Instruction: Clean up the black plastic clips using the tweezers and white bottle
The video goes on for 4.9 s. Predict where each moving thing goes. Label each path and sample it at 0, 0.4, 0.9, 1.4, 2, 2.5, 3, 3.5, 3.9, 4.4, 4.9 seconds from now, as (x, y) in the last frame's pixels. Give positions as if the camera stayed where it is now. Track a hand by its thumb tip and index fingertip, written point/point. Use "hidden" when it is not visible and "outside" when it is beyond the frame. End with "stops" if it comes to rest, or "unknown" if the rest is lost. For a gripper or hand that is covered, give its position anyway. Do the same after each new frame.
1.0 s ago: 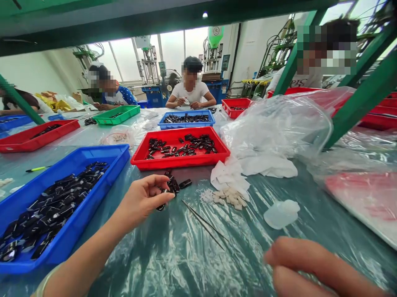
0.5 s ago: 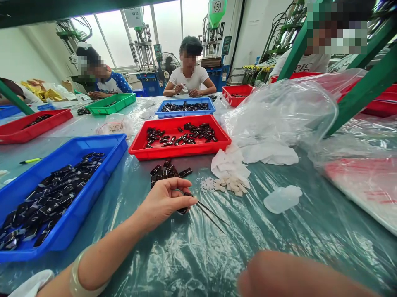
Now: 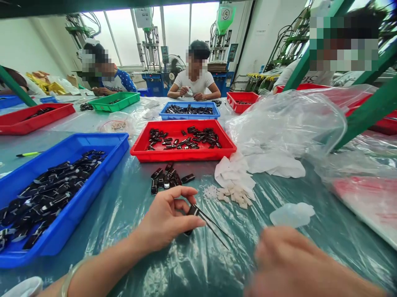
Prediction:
black plastic clip: (192, 219) (200, 222) (206, 230) (202, 224) (210, 233) (209, 233) (212, 238) (213, 240) stops
translucent white squeeze bottle: (292, 215) (292, 215) (292, 215) (292, 215) (272, 213) (227, 213) (226, 217) (226, 219) (228, 222) stops
left hand: (207, 222)/(198, 195) (214, 233)/(206, 197) (202, 205)/(213, 230) (215, 220)/(209, 235) (222, 244)/(218, 247) (217, 247)/(216, 249) (218, 251)/(214, 257) (218, 251)/(214, 260) (218, 250)/(213, 262) stops
right hand: (223, 226)/(212, 211) (197, 244)/(194, 217) (209, 241)/(201, 215) (244, 244)/(244, 214) (262, 217)/(259, 197) (241, 203)/(219, 197) (237, 211)/(219, 208) (237, 215)/(220, 210) (239, 211)/(220, 211) (241, 216)/(222, 214) (242, 221)/(221, 214)

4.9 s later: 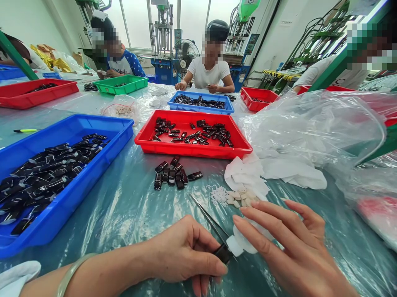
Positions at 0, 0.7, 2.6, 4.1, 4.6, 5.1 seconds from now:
black plastic clip: (223, 254) (224, 257) (218, 249) (212, 252) stops
translucent white squeeze bottle: (245, 238) (243, 235) hidden (307, 225) stops
left hand: (235, 267)/(221, 280) (234, 272)/(222, 286) (223, 265)/(230, 262) (220, 269)/(230, 278) (221, 266)/(230, 279) (221, 263)/(227, 275)
right hand: (263, 238)/(236, 224) (260, 230)/(234, 222) unknown

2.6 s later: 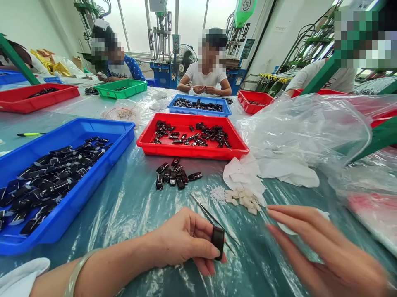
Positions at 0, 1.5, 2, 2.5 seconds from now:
left hand: (223, 256)/(230, 254) (220, 262)/(229, 270) (221, 259)/(229, 271) (221, 256)/(227, 267)

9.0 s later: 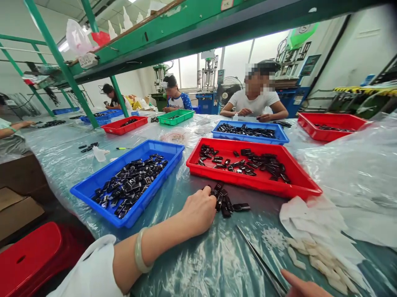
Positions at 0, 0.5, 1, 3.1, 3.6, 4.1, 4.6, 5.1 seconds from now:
translucent white squeeze bottle: hidden outside outside outside (360, 276) (321, 265) (319, 270) (320, 271)
black plastic clip: hidden (210, 200) (278, 271) hidden (275, 287) (277, 285) (284, 296) outside
left hand: (213, 208)/(212, 208) (207, 205)/(214, 197) (282, 262)/(292, 259) unknown

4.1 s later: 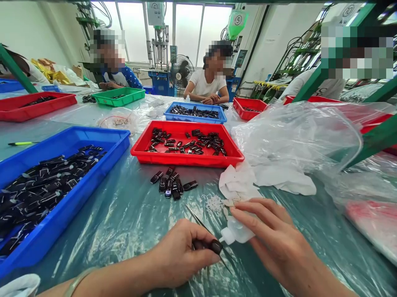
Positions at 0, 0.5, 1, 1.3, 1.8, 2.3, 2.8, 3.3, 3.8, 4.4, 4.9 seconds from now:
translucent white squeeze bottle: (239, 229) (237, 236) (238, 238) (239, 239) (239, 240) (238, 239) (237, 239) (239, 241) (248, 224) (247, 239) (243, 248)
black plastic clip: (213, 246) (217, 253) (218, 255) (219, 255) (219, 255) (219, 256) (220, 259) (220, 259) (220, 263) stops
left hand: (219, 258)/(219, 262) (223, 265)/(217, 273) (224, 268)/(220, 276) (224, 270)/(221, 278) (223, 270)/(221, 278) (223, 272)/(215, 277) (225, 275)/(206, 276) (226, 274)/(215, 280) (229, 281)/(235, 265) (228, 284)/(234, 269) (228, 284)/(227, 282)
right hand: (253, 223)/(230, 213) (253, 225)/(229, 221) (253, 228)/(230, 224) (252, 230)/(230, 225) (257, 240)/(231, 228) (257, 238)/(232, 228) (253, 233)/(231, 226) (252, 232)/(232, 228) (250, 219)/(237, 204) (259, 227)/(238, 223) (260, 245)/(233, 236)

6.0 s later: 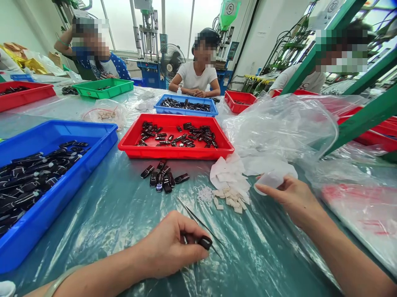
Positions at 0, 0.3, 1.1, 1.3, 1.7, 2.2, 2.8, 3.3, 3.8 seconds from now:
small off-white insert: hidden hidden (218, 206) (218, 211) (206, 240) (210, 237) (205, 244) stops
left hand: (208, 255)/(210, 255) (206, 255)/(211, 253) (206, 257)/(213, 257) (207, 256)/(213, 255) (207, 256)/(215, 255) (209, 262)/(218, 251) (209, 259)/(218, 256) (211, 255)/(216, 258) (210, 253)/(211, 260)
right hand: (256, 179)/(260, 180) (260, 177)/(271, 165) (222, 208)/(220, 213) (223, 214)/(220, 220) (216, 243)/(206, 248) (217, 240)/(209, 243) (217, 252)/(204, 253) (220, 256)/(205, 252) (217, 248)/(204, 247)

